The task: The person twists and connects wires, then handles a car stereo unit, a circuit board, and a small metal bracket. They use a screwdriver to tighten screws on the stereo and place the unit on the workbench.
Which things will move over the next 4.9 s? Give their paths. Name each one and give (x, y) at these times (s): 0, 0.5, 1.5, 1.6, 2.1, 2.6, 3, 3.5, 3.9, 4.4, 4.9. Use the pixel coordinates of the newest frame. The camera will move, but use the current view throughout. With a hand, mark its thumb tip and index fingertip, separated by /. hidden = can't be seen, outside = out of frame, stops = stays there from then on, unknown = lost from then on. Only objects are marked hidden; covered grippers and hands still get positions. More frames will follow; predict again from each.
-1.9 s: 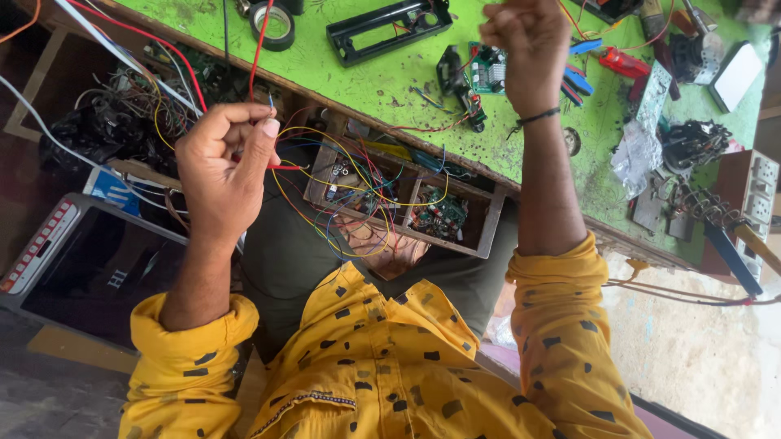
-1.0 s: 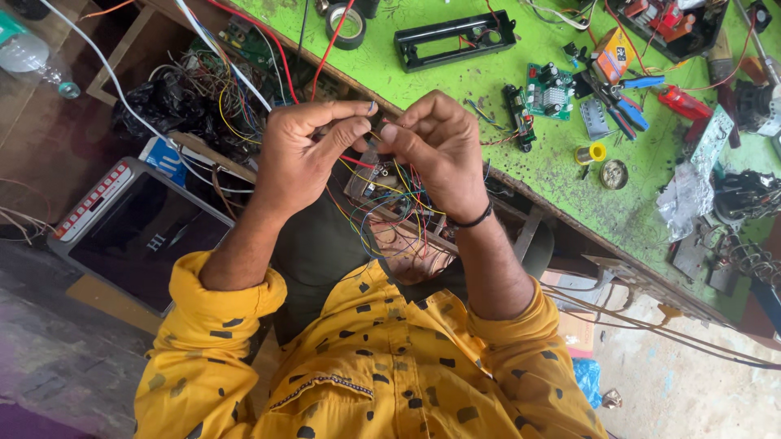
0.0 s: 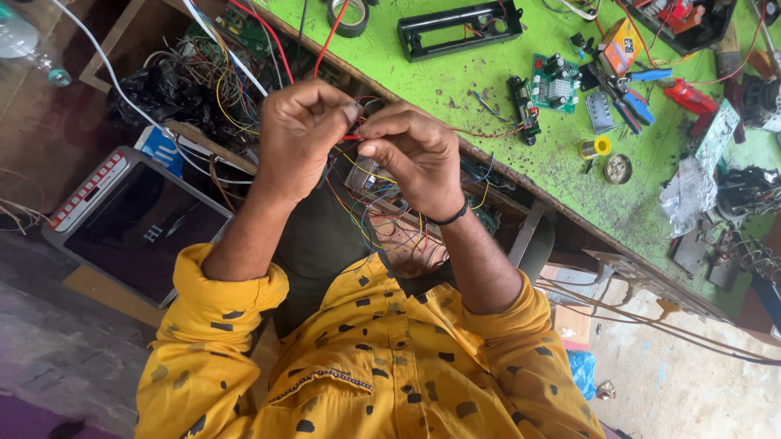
red and grey power lead: (351, 138) (354, 139) (369, 101) (373, 100) (364, 119) (355, 121) (359, 113) (354, 122) (354, 122) (358, 128) (362, 116)
left hand: (349, 109)/(354, 112) (355, 108)/(355, 114) (357, 88)/(354, 98) (359, 84)/(358, 93) (367, 91)/(365, 102) (350, 93)/(354, 102) (343, 88)/(351, 93) (340, 89)/(346, 100) (338, 85)/(344, 97) (345, 94)/(353, 103) (348, 96)/(349, 93)
right hand: (364, 149)/(367, 134) (367, 147)/(368, 131) (387, 98)/(395, 97) (389, 91)/(393, 97) (377, 125)/(375, 131) (375, 133)/(364, 137) (383, 128)/(376, 121) (376, 131)/(372, 121) (376, 133)/(372, 123) (380, 130)/(377, 123) (382, 116)/(379, 113)

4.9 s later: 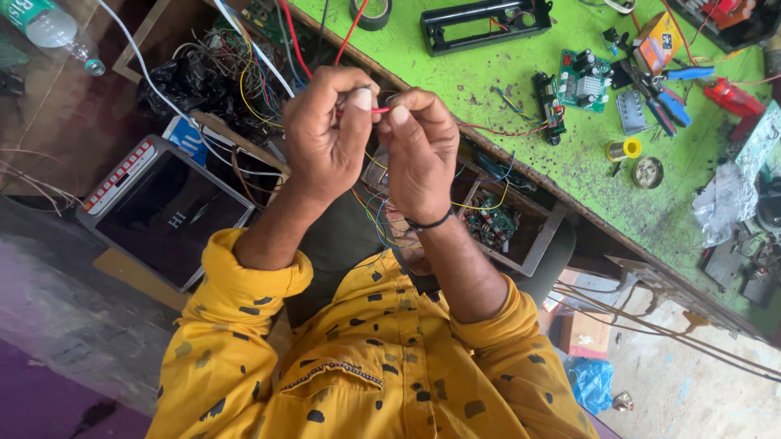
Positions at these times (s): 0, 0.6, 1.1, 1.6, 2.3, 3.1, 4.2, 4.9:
red and grey power lead: (379, 111) (345, 150) (305, 148) (340, 152) (322, 116) (299, 72) (375, 127) (372, 124)
left hand: (365, 90)/(367, 87) (334, 116)/(335, 116) (293, 114)/(293, 119) (337, 122)/(338, 112) (320, 125)/(325, 113) (279, 44)/(288, 47) (367, 99)/(371, 98) (366, 114)/(367, 107)
right hand: (400, 111)/(397, 108) (459, 204)/(473, 180) (626, 284)/(630, 282) (630, 252)/(656, 265) (637, 256)/(649, 258) (313, 186)/(344, 105) (380, 128)/(391, 116) (373, 136)/(381, 129)

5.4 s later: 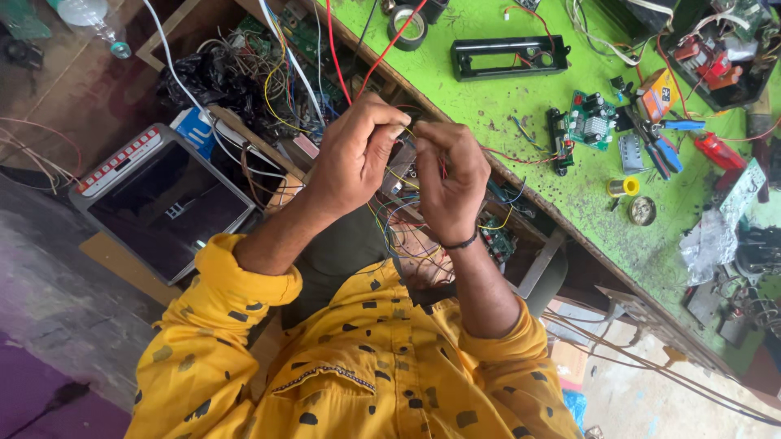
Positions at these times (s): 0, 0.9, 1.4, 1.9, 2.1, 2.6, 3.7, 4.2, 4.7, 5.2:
small black cooling fan: hidden hidden (379, 156) (388, 148) (395, 156) (397, 154) (402, 140) (399, 140) stops
red and grey power lead: (405, 132) (395, 145) (351, 113) (360, 125) (361, 124) (363, 125) (394, 147) (395, 139) (384, 148) (389, 148)
left hand: (397, 125)/(399, 118) (396, 124)/(398, 121) (345, 86)/(347, 90) (352, 96)/(354, 99) (356, 97)/(357, 99) (359, 100)/(363, 101) (388, 110)/(396, 109) (394, 104)/(397, 101) (390, 111)/(391, 99) (398, 118)/(400, 103)
right hand: (420, 142)/(423, 127) (416, 143)/(403, 141) (376, 174)/(390, 133) (409, 164)/(400, 143) (393, 182)/(394, 140) (398, 170)/(398, 144) (419, 147)/(428, 144) (403, 142)/(408, 130) (426, 126)/(427, 115) (409, 120)/(411, 112)

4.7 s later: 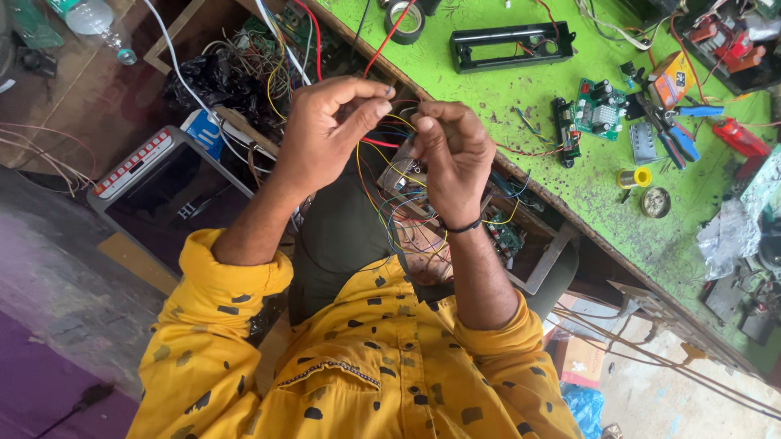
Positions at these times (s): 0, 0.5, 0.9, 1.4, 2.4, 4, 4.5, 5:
small black cooling fan: (393, 136) (390, 136) (387, 136) (393, 143) (377, 158) hidden hidden hidden
red and grey power lead: (381, 144) (386, 144) (384, 145) (378, 127) (382, 127) (319, 158) (304, 176) (265, 164)
left hand: (385, 107)/(386, 94) (394, 113)/(395, 98) (390, 111)/(390, 102) (383, 99)/(388, 105) (388, 102)/(391, 104) (310, 131)/(307, 130) (297, 134)/(293, 127) (297, 143)/(290, 146)
right hand: (423, 120)/(424, 110) (406, 115)/(408, 107) (400, 118)/(401, 106) (402, 128)/(404, 118) (399, 127)/(409, 120) unknown

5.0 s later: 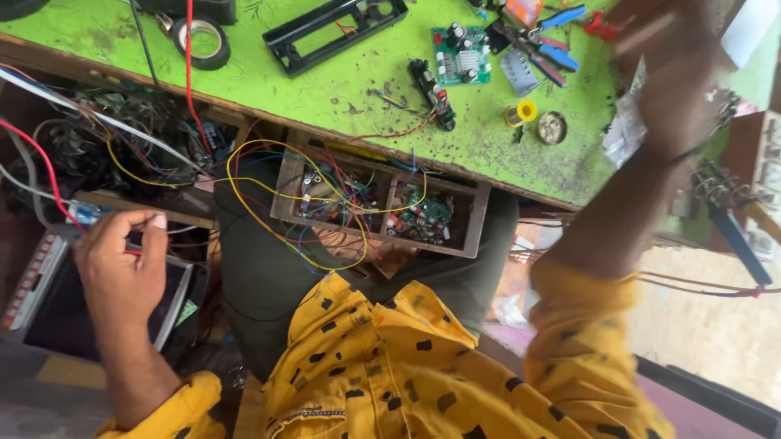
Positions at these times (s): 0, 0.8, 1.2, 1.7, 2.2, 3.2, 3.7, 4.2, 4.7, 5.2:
black car stereo faceplate: (334, 27) (334, 27) (341, 26) (341, 20) (336, 23) (336, 23) (343, 24) (346, 17) (351, 9) outside
black MP3 player module with wires: (432, 94) (432, 94) (432, 94) (432, 94) (432, 94) (450, 89) (490, 96) (499, 99) (533, 98) (637, 115)
red and grey power lead: (132, 252) hidden hidden (98, 115) stops
left hand: (158, 216)/(153, 221) (310, 57)/(309, 53) (320, 32)/(306, 26) (327, 51)/(314, 41) (410, 90)/(394, 62) (412, 136)/(398, 143) (380, 26)/outside unknown
right hand: (570, 63)/(580, 38) (574, 235)/(597, 234) (584, 220)/(599, 209) (613, 209)/(601, 205) (435, 143)/(465, 110) (463, 114)/(475, 99) (513, 114)/(506, 103) (493, 103)/(490, 91) (527, 115)/(523, 91) (583, 122)/(629, 97)

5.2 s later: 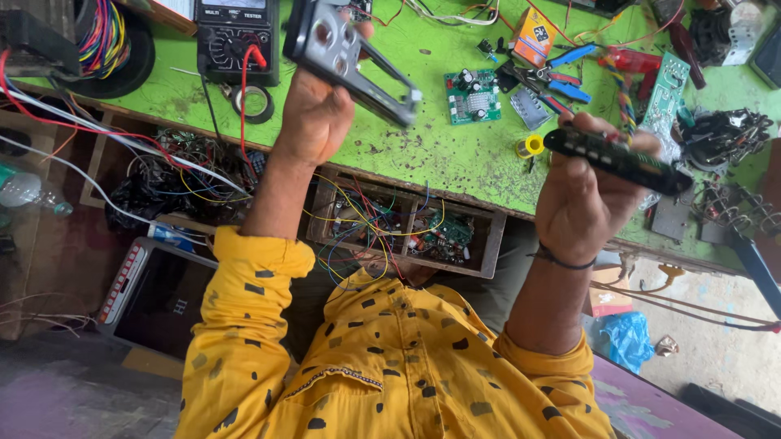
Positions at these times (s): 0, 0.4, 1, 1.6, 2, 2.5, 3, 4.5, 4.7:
black car stereo faceplate: (351, 63) (376, 94) (393, 95) (428, 123) (436, 138) (420, 134) (415, 132) (420, 150) (408, 145)
black MP3 player module with wires: (616, 161) (542, 194) (525, 175) (481, 130) (464, 140) (445, 143) (438, 142) (445, 159) (433, 151)
left hand: (352, 91)/(349, 14) (371, 138)/(338, 78) (381, 141)/(354, 76) (415, 163)/(400, 99) (415, 174)/(406, 108) (396, 161)/(391, 98) (400, 159)/(384, 101) (403, 167)/(394, 117) (397, 152)/(384, 113)
right hand: (566, 167)/(610, 143) (501, 203)/(539, 166) (491, 185)/(521, 146) (509, 132)/(511, 119) (478, 138)/(506, 127) (491, 140)/(483, 143) (457, 162)/(477, 134) (474, 162)/(503, 126) (473, 155)/(488, 121)

